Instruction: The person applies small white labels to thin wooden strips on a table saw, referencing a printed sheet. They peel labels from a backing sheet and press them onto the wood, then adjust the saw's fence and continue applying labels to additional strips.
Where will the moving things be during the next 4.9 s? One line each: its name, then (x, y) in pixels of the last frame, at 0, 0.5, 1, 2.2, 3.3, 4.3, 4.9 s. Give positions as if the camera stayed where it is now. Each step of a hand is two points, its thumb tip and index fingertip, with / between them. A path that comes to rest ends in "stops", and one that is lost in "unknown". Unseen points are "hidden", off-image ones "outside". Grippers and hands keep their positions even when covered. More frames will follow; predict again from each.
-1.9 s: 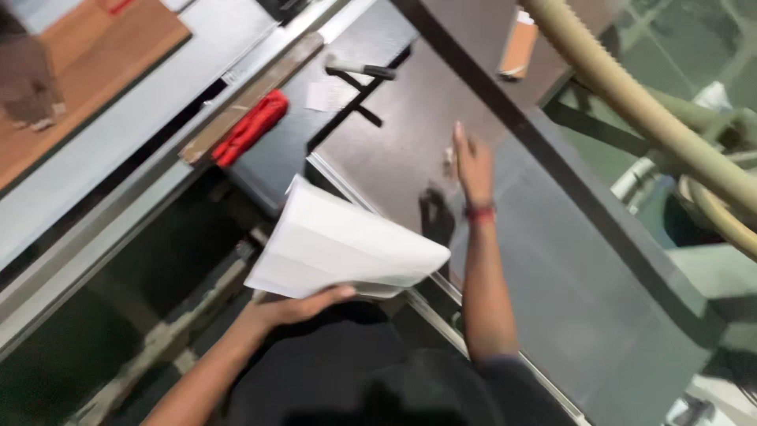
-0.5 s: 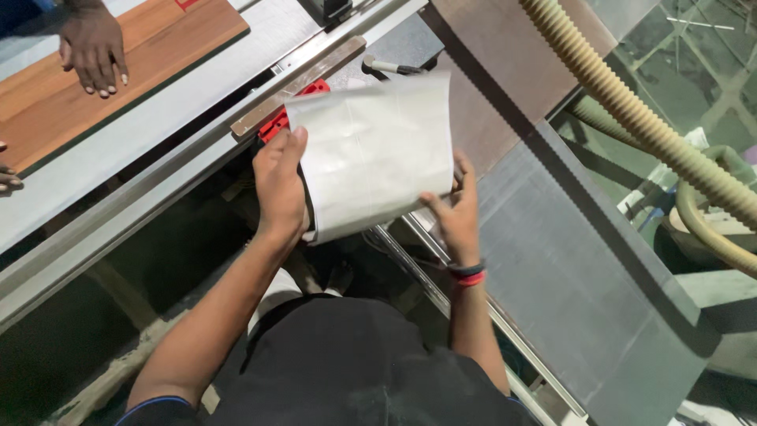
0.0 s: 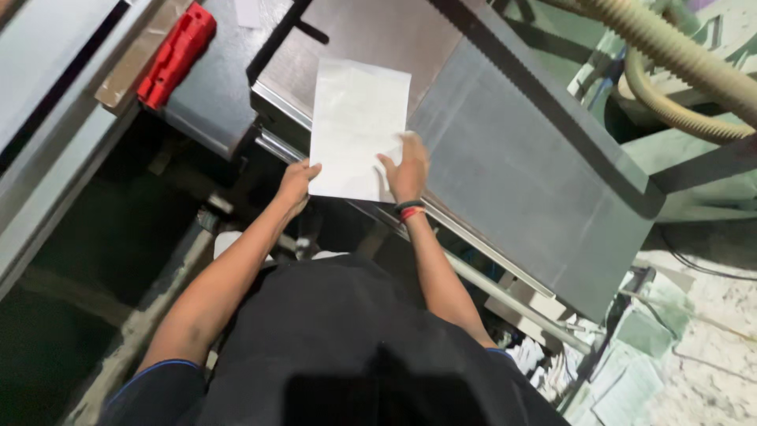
cream backing sheet: (358, 128) (357, 121) (355, 116) (441, 117) (460, 127) (427, 329) (465, 181)
plain white paper sheet: hidden hidden (321, 184) (353, 178) (369, 163) (375, 175) (296, 120)
left hand: (321, 160)/(330, 157) (307, 162)/(323, 160) (310, 170)/(322, 161) (318, 172)/(314, 165) (368, 147)/(366, 118) (349, 161)/(334, 163) (230, 117)/(236, 114)
right hand: (378, 153)/(395, 139) (324, 191)/(325, 179) (336, 165)/(337, 165) (367, 111)/(368, 95) (438, 65)/(442, 53) (473, 311)/(469, 313) (547, 196)/(522, 194)

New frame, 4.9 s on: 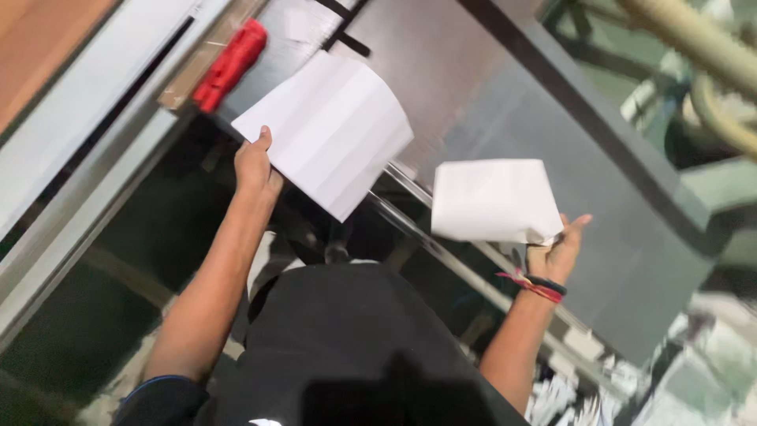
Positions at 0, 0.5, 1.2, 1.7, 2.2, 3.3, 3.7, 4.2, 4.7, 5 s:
cream backing sheet: (493, 201) (448, 180) (359, 157) (365, 169) (467, 180) hidden hidden hidden hidden hidden
plain white paper sheet: (328, 133) (257, 117) (315, 101) (317, 104) (290, 108) (353, 158) (339, 202) (329, 216) (357, 200) (344, 213)
left hand: (266, 128)/(273, 124) (233, 137)/(233, 129) (316, 145)/(320, 131) (308, 146)/(301, 131) (269, 153)/(276, 172) (314, 161)/(322, 146) (322, 186)/(330, 157) (315, 195)/(325, 166) (310, 209)/(325, 169) (325, 206)/(328, 158)
right hand: (581, 224)/(554, 220) (479, 168)/(480, 146) (351, 158)/(346, 144) (372, 181)/(369, 154) (488, 166)/(472, 164) (440, 212)/(442, 205) (330, 177)/(335, 163) (329, 189)/(331, 180) (325, 209)/(337, 200) (340, 193)/(346, 178)

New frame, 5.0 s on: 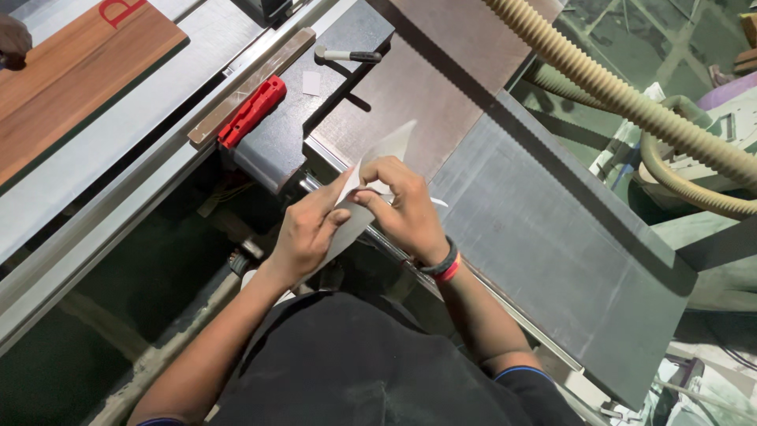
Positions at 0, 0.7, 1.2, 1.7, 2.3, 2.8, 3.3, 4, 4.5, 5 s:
plain white paper sheet: (361, 213) (369, 227) (377, 229) (379, 206) (390, 236) (377, 278) (406, 362) outside outside outside
partly used label sheet: (384, 154) (376, 144) (371, 138) (353, 192) (350, 212) (341, 223) (368, 321) outside outside outside
left hand: (344, 207)/(349, 166) (340, 223)/(345, 166) (344, 182)/(340, 142) (342, 177)/(341, 142) (339, 186)/(336, 150) (319, 194)/(322, 188) (332, 293)/(339, 282) outside outside outside
right hand: (359, 195)/(364, 183) (354, 190)/(351, 179) (355, 181)/(352, 159) (360, 166)/(354, 157) (370, 172)/(350, 166) (382, 209)/(359, 191) (422, 332)/(418, 311) outside outside outside

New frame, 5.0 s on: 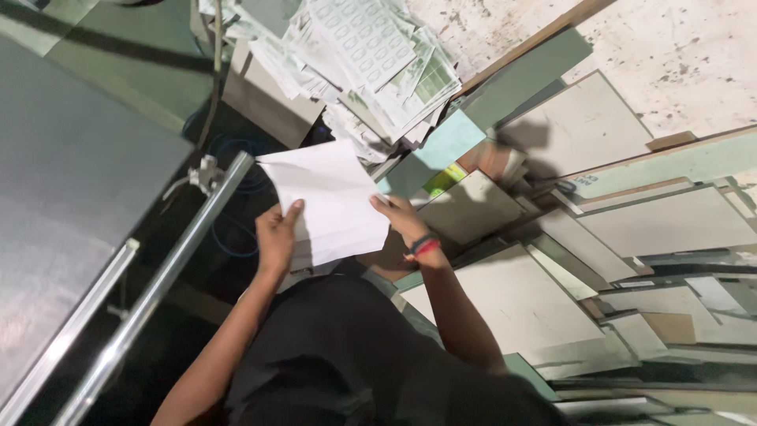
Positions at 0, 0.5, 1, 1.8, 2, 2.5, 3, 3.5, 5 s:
plain white paper sheet: (325, 201) (430, 142) (464, 54) (448, 37) (443, 19) (375, 33) (369, 9) (369, 9) hidden
partly used label sheet: (300, 254) (350, 124) (390, 86) (389, 51) (375, 30) (360, 6) (406, 28) (404, 55) outside
full printed label sheet: (361, 35) (361, 35) (361, 35) (361, 35) (340, 11) outside (393, 59) (372, 38) hidden
left hand: (299, 203)/(306, 208) (326, 127)/(332, 120) (359, 83)/(358, 91) (361, 59)/(360, 63) (337, 24)/(338, 24) outside (382, 50)/(390, 46) (371, 76)/(374, 71) outside
right hand: (370, 198)/(371, 197) (464, 148)/(464, 147) (456, 72)/(453, 71) (474, 30)/(472, 28) (467, 1)/outside (399, 31)/(403, 24) (412, 35)/(405, 34) (413, 29)/(420, 18) outside

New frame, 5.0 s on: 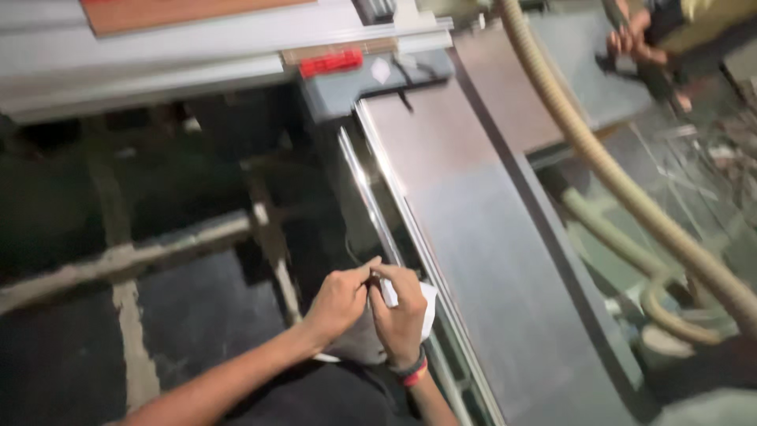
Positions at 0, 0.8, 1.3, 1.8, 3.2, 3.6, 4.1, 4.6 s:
partly used label sheet: (378, 325) (293, 102) (284, 66) (304, 67) (423, 168) (419, 164) stops
saw rip fence with grey base and lever: (358, 79) (358, 79) (358, 79) (358, 79) (358, 79) (362, 93) stops
left hand: (365, 283)/(379, 261) (294, 71)/(301, 74) (277, 23)/(276, 35) (293, 2)/(293, 17) (320, 51)/(319, 52) (324, 50)/(319, 52) (315, 57)/(338, 52) (288, 68)/(285, 74)
right hand: (374, 285)/(377, 269) (301, 50)/(295, 24) outside (339, 87)/(348, 85) (429, 182)/(419, 180) (305, 160)/(315, 162) (299, 172)/(303, 177) (326, 162)/(310, 160)

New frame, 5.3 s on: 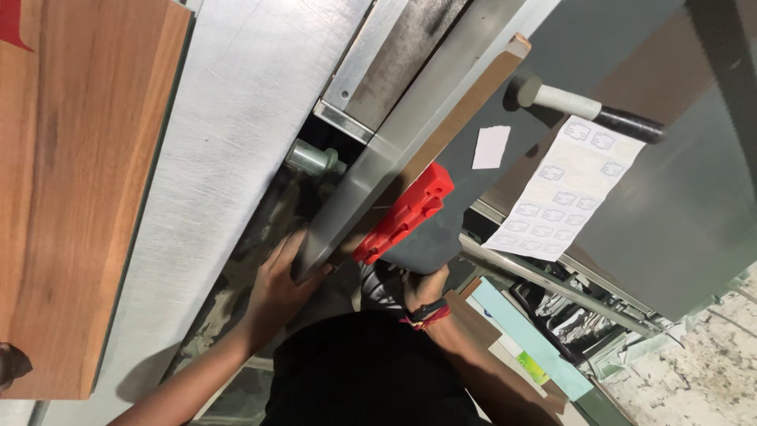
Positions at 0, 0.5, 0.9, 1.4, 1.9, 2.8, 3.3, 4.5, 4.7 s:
saw rip fence with grey base and lever: (457, 178) (460, 170) (461, 183) (463, 180) (466, 178) (461, 173) (457, 171) (444, 169) (441, 169)
left hand: (329, 266)/(314, 228) (337, 272)/(316, 231) (336, 274)/(316, 230) (337, 275)/(313, 230) (341, 274)/(316, 230) (344, 273)/(327, 238) (331, 265)/(322, 240) (237, 317)/(247, 326) (236, 316)/(247, 327)
right hand: (440, 243)/(420, 227) (443, 245)/(419, 231) (442, 246)/(418, 229) (444, 248)/(421, 234) (448, 249)/(425, 235) (450, 245)/(429, 232) (427, 248)/(415, 241) (417, 188)/(409, 177) (419, 182)/(411, 172)

